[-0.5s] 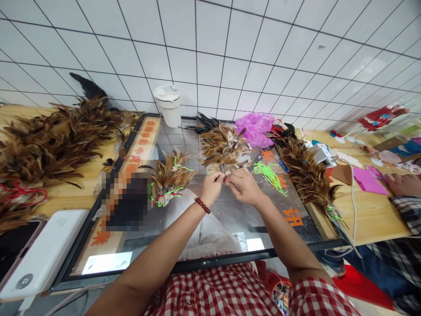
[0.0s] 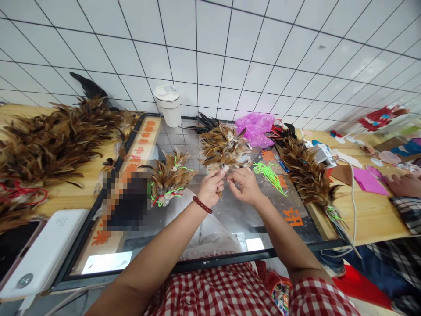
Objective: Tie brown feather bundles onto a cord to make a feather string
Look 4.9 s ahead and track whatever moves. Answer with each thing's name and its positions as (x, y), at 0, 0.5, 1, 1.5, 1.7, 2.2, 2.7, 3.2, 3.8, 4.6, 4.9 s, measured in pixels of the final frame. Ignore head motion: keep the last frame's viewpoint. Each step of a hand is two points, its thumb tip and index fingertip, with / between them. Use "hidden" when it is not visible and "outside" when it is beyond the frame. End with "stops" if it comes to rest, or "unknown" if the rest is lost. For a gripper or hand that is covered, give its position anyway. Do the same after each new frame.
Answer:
short red cord: hidden (217, 169) (218, 170) (218, 174) (219, 170) (216, 170) (214, 167) (213, 167) (217, 169) (226, 168) (229, 176)
left hand: (227, 171)/(224, 173) (225, 170)/(222, 172) (224, 169)/(220, 170) (227, 173)/(226, 172) (227, 172)/(224, 171) (222, 168)/(216, 171) (224, 169)/(217, 172) (222, 168)/(215, 172) (227, 170)/(221, 175) (221, 168)/(223, 165) (235, 179)/(236, 175)
right hand: (229, 181)/(229, 183) (236, 171)/(235, 173) (225, 176)/(228, 181) (229, 172)/(229, 176) (229, 172)/(230, 177) (222, 183)/(225, 187) (225, 185)/(227, 189) (223, 179)/(225, 171) (227, 173)/(227, 175) (236, 172)/(234, 174) (234, 174)/(232, 177)

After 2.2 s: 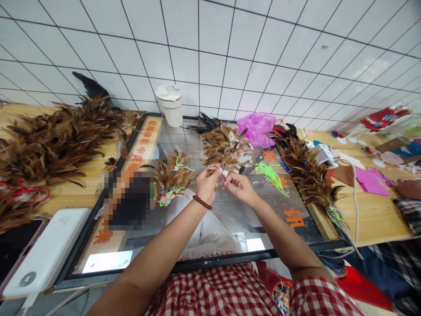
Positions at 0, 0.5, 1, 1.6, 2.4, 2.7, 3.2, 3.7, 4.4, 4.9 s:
brown feather bundle: (225, 172) (226, 171) (225, 168) (227, 171) (227, 176) (231, 177) (228, 181) (229, 179) (229, 174) (225, 171)
short red cord: (218, 170) (216, 167) (215, 167) (219, 169) (228, 168) (231, 176) (231, 176) (229, 174) (227, 174) (215, 172)
left hand: (224, 168)/(217, 171) (225, 169)/(219, 172) (224, 168)/(217, 172) (229, 170)/(223, 175) (223, 168)/(225, 165) (237, 179)/(238, 175) (233, 175)/(233, 177) (238, 187)/(231, 189) (232, 174)/(229, 181) (224, 169)/(223, 169)
right hand: (224, 183)/(227, 187) (227, 185)/(229, 189) (225, 179)/(227, 171) (229, 173)/(228, 175) (238, 172)/(236, 174) (236, 174)/(234, 177) (235, 177)/(233, 180) (234, 179)/(231, 183) (232, 177)/(229, 173) (227, 175)/(226, 176)

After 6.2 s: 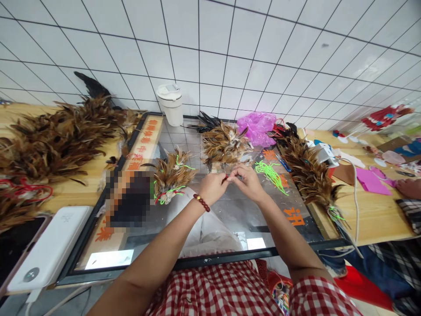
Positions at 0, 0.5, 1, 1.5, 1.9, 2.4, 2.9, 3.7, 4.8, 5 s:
brown feather bundle: (229, 175) (228, 175) (230, 180) (229, 183) (229, 180) (228, 177) (229, 177) (230, 189) (227, 181) (227, 181)
short red cord: (226, 178) (227, 177) (228, 176) (229, 174) (229, 174) hidden hidden (234, 182) (229, 175) (229, 174)
left hand: (230, 180)/(226, 186) (227, 180)/(227, 184) (230, 180)/(231, 187) (228, 177)/(231, 184) (228, 176)/(229, 183) (228, 179)/(227, 185) (229, 179)/(229, 185) (232, 180)/(234, 184) (225, 175)/(228, 175) (226, 173)/(228, 174)
right hand: (229, 178)/(231, 180) (229, 176)/(231, 176) (233, 170)/(234, 175) (235, 167)/(237, 175) (233, 172)/(233, 174) (231, 176)/(229, 178) (231, 174)/(231, 176) (230, 174)/(232, 177) (230, 174)/(230, 177) (232, 171)/(232, 175)

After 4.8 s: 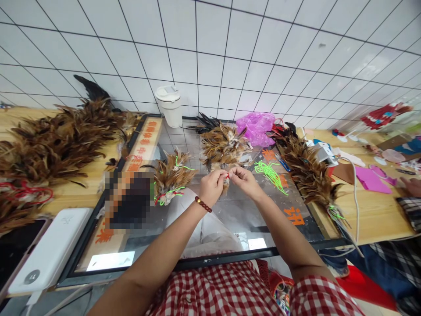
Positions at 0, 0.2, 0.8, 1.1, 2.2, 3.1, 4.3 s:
brown feather bundle: (226, 182) (226, 182) (222, 176) (218, 178) (222, 166) stops
short red cord: (228, 176) (228, 174) (217, 175) (218, 171) hidden (219, 178) (219, 180)
left hand: (224, 175)/(227, 175) (225, 174)/(227, 175) (216, 171)/(218, 173) (215, 169)/(216, 171) (216, 166)/(216, 167) (223, 169)/(221, 175) (224, 172)/(223, 173)
right hand: (228, 174)/(229, 177) (231, 172)/(231, 176) (235, 181)/(235, 181) (231, 181)/(229, 180) (233, 169)/(234, 169) (228, 174)/(226, 175) (233, 174)/(234, 175)

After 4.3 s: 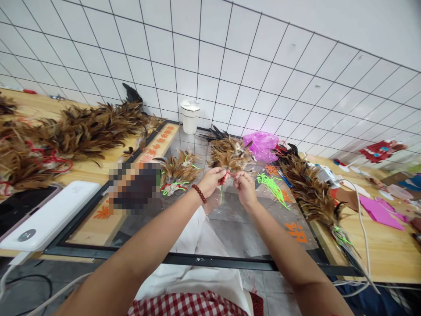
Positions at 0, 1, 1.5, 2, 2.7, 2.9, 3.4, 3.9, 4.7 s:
brown feather bundle: (229, 167) (228, 167) (218, 149) (224, 160) hidden hidden hidden hidden hidden
short red cord: (223, 179) (230, 186) hidden hidden hidden hidden hidden hidden hidden
brown feather bundle: hidden hidden hidden hidden (235, 158) (240, 165) (223, 158) (238, 166) (230, 169)
left hand: (229, 171)/(227, 174) (235, 180)/(229, 181) (242, 194)/(239, 186) unknown
right hand: (237, 176)/(238, 178) (240, 173)/(238, 170) (217, 153)/(222, 158) (224, 158)/(225, 156) (230, 168)/(226, 167) (246, 165)/(240, 158) (217, 163)/(216, 164) (241, 159)/(242, 159) (228, 170)/(229, 172)

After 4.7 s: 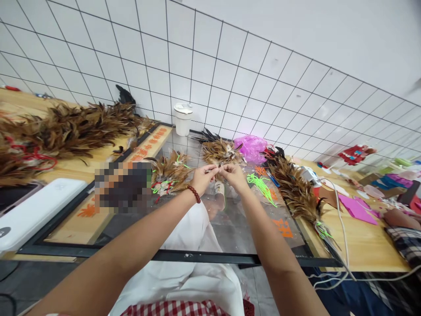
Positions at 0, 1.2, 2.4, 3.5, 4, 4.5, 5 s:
left hand: (218, 169)/(217, 167) (207, 163)/(206, 162) (209, 164)/(208, 163) (215, 165)/(213, 161) (210, 162)/(208, 165) (212, 163)/(212, 166) (216, 167)/(217, 169)
right hand: (218, 169)/(220, 172) (225, 209)/(235, 191) (227, 174)/(220, 171) (224, 158)/(220, 156) (226, 170)/(223, 167) (223, 159)/(226, 160) (218, 157)/(222, 157)

